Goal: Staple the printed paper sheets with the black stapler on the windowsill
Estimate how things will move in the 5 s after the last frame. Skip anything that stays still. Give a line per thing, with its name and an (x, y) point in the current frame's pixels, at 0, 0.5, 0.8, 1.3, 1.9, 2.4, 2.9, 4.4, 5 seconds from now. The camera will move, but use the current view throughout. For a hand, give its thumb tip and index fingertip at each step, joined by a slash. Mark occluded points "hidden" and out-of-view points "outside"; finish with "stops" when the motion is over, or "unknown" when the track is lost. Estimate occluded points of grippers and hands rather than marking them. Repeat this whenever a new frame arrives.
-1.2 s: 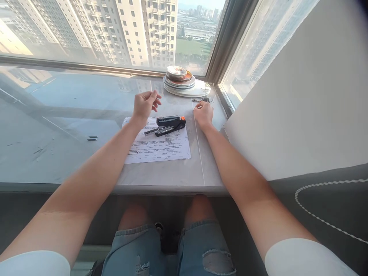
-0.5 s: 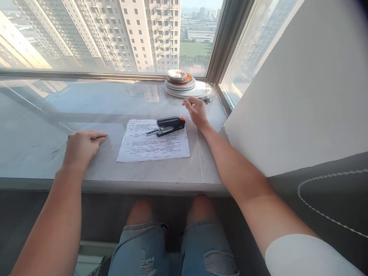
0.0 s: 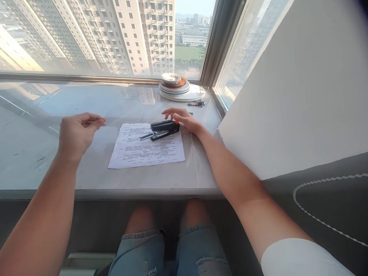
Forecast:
black stapler: (165, 129) (167, 117) (170, 116) (171, 113) (171, 114) (172, 114) (180, 109) (176, 114) (176, 113)
strip of staples: (103, 123) (124, 118) (135, 115) (152, 111) hidden hidden hidden hidden hidden
left hand: (104, 121)/(104, 121) (149, 100)/(147, 101) (148, 99)/(148, 101) (159, 112)/(157, 105) (162, 119)/(160, 112) (163, 119)/(161, 113) (160, 114)/(160, 111) (163, 123)/(163, 124) (163, 121)/(160, 126)
right hand: (171, 116)/(163, 116) (167, 120)/(167, 116) (169, 117)/(170, 113) (170, 114)/(171, 110) (169, 117)/(171, 111) (170, 115)/(172, 110) (179, 107)/(177, 104) (173, 107)/(173, 109) (170, 108)/(170, 109)

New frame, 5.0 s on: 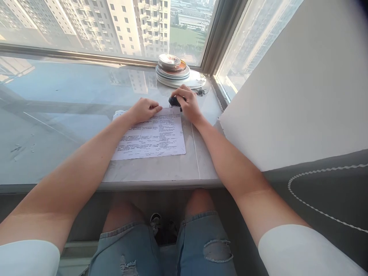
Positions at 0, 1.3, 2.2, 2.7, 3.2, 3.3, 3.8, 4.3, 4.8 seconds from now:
left hand: (162, 110)/(158, 114) (165, 115)/(172, 113) (166, 113)/(167, 112) (166, 113)/(167, 112) (165, 113)/(166, 113) (165, 112)/(166, 113) (166, 112)/(166, 113) (165, 112)/(166, 112) (162, 110)/(164, 110)
right hand: (170, 94)/(169, 96) (174, 89)/(174, 98) (165, 99)/(171, 106) (163, 104)/(168, 106) (163, 105)/(169, 108) (163, 105)/(169, 108) (164, 105)/(168, 109) (161, 106)/(166, 109) (161, 108)/(164, 111)

